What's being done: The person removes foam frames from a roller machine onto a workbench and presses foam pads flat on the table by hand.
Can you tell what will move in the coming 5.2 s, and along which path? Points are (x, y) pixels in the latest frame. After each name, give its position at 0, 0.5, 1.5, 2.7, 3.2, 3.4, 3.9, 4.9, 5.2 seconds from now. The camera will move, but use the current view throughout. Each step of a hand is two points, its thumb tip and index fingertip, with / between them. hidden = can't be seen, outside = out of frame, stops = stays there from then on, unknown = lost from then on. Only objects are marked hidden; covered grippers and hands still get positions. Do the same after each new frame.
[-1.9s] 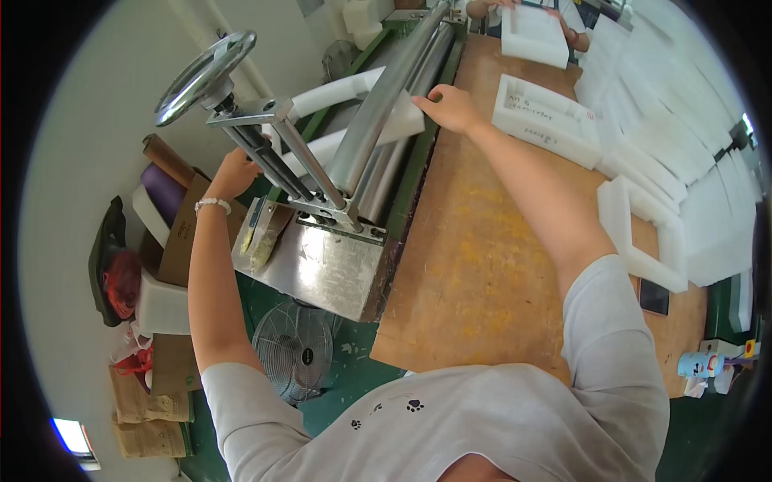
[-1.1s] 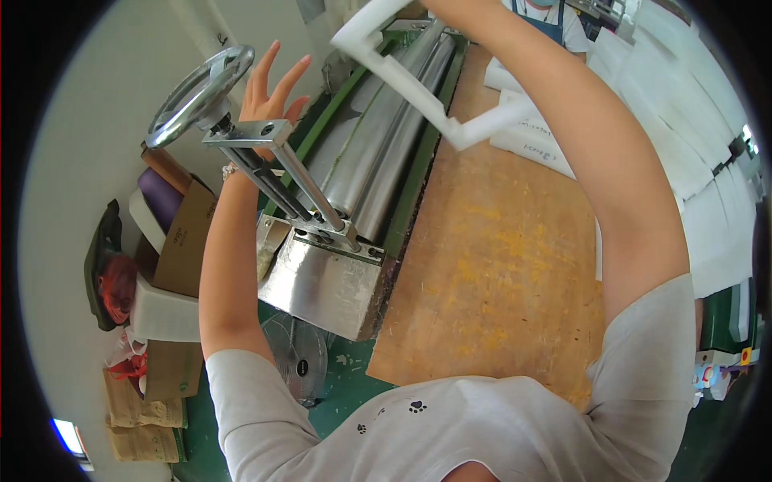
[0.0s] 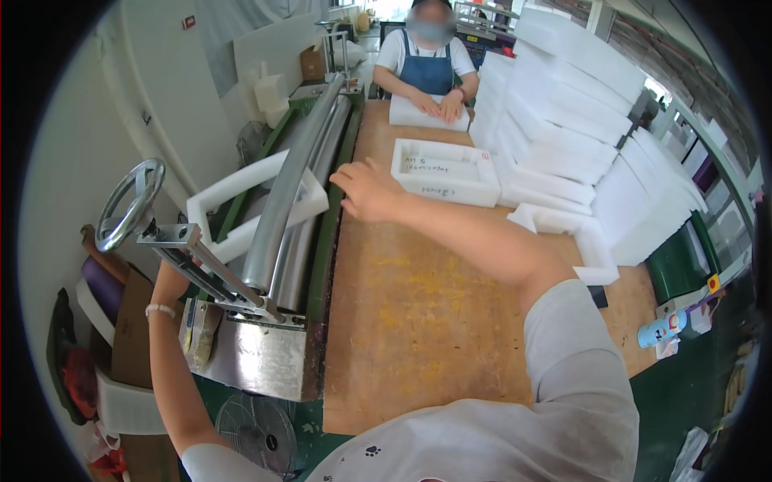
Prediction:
white foam frame: (257, 205) (335, 214) (448, 331) stops
flat white foam sheet: hidden hidden hidden (665, 117) (422, 247) (462, 299) (442, 298) (442, 306) (447, 306)
left hand: (197, 262)/(197, 246) (116, 364)/(115, 345) (394, 438)/(408, 436) (466, 376)/(477, 341) (382, 375)/(371, 332) (392, 363)/(382, 322) (373, 304)/(330, 275) (379, 339)/(362, 318) (384, 339)/(367, 316)
right hand: (343, 201)/(336, 180) (380, 238)/(378, 223) (521, 364)/(501, 338) (678, 176)/(683, 164) (555, 267)/(600, 214) (551, 306)/(552, 261) (537, 259)/(546, 237) (519, 287)/(511, 276) (517, 292)/(509, 282)

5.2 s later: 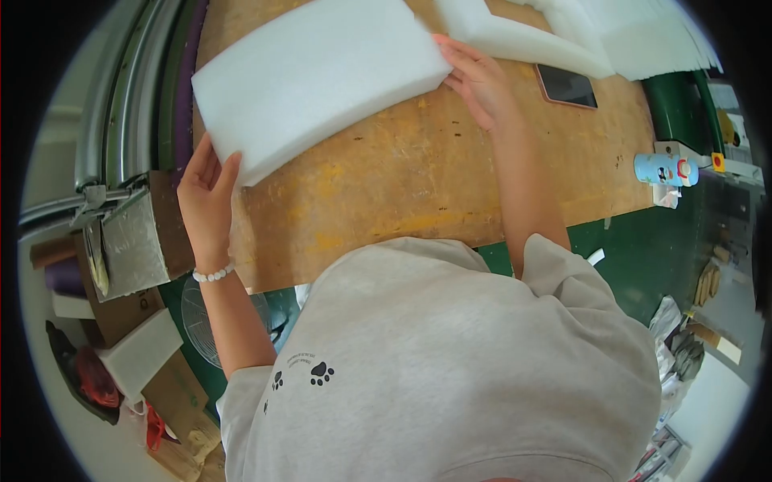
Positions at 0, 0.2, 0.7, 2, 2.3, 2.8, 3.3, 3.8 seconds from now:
flat white foam sheet: (320, 82) (317, 73) (327, 91) (334, 135) (332, 137) (335, 134) (324, 108) (342, 103)
left hand: (236, 158)/(215, 137) (236, 159)/(215, 137) (260, 216)/(218, 148) (244, 109)/(235, 103) (262, 92)/(257, 94) (236, 127)/(202, 117) (244, 161)/(212, 132) (256, 138)/(222, 96)
right hand: (443, 49)/(431, 39) (441, 54)/(432, 44) (459, 115)/(443, 49) (307, 62)/(325, 60) (262, 89)/(284, 85) (373, 49)/(370, 26) (439, 68)/(436, 22) (484, 65)/(480, 26)

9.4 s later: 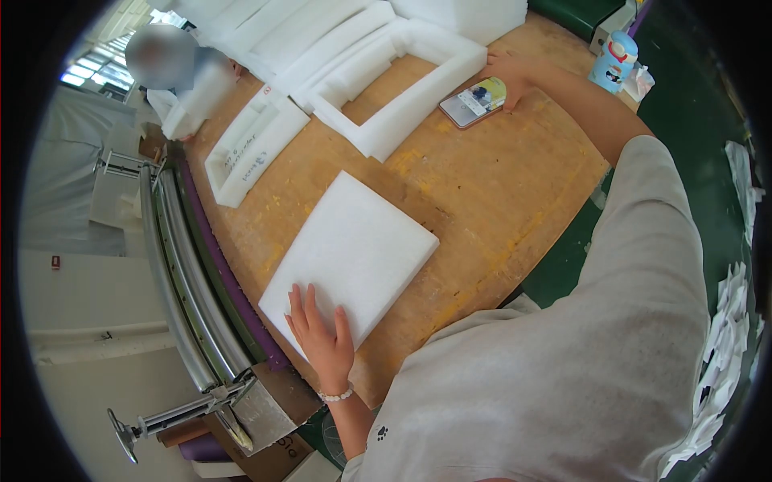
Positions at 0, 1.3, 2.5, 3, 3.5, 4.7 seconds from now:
right hand: (510, 106)/(488, 82) (473, 89)/(465, 55) (314, 204)/(337, 202) (312, 207)/(330, 202) (299, 248)/(303, 237) (363, 202)/(338, 171)

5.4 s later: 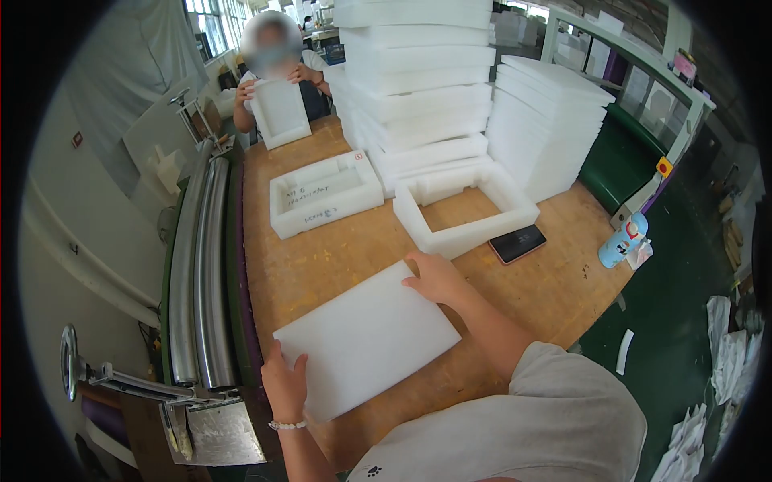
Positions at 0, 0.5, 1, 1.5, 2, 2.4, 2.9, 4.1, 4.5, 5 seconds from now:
flat white foam sheet: (365, 339) (365, 339) (354, 323) (347, 320) (342, 319) (344, 326) (356, 325) (355, 314) (353, 322) (362, 322)
left hand: (302, 362)/(277, 345) (301, 366)/(275, 349) (303, 372)/(276, 354) (368, 368)/(338, 331) (336, 391)/(330, 359) (330, 325)/(309, 295) (307, 330)/(271, 313) (312, 386)/(294, 366) (329, 377)/(313, 351) (350, 369)/(325, 344)
right hand: (411, 282)/(412, 259) (414, 284)/(416, 263) (410, 291)/(414, 265) (369, 375)/(336, 331) (423, 336)/(389, 315) (348, 312)/(326, 288) (353, 274)/(347, 250) (260, 319)/(262, 289) (342, 255)/(337, 238) (380, 345)/(365, 315)

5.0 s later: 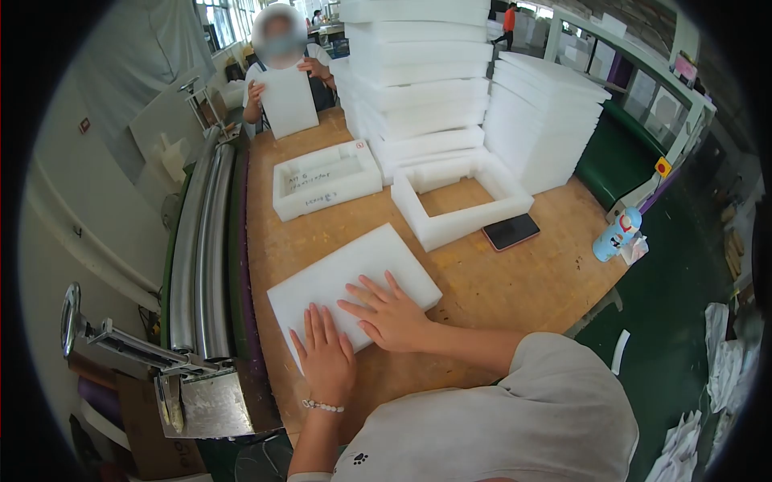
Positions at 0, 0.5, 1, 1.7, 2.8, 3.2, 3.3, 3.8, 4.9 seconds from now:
flat white foam sheet: (353, 295) (352, 283) (683, 216) (611, 132) (594, 146) stops
white foam frame: (461, 193) (461, 193) (461, 193) (461, 193) (320, 237) hidden (48, 285) (146, 300) (229, 266)
left hand: (341, 343)/(318, 317) (318, 378)/(296, 358) (395, 451)/(449, 398) (476, 396)/(511, 344) (257, 349)/(254, 309) unknown
right hand: (370, 320)/(357, 290) (452, 280)/(443, 253) (675, 242)/(668, 242) (626, 152)/(624, 148) (348, 331)/(328, 325) (337, 332)/(345, 328) (330, 319)/(344, 313) (223, 252)/(219, 251) (267, 228)/(271, 218)

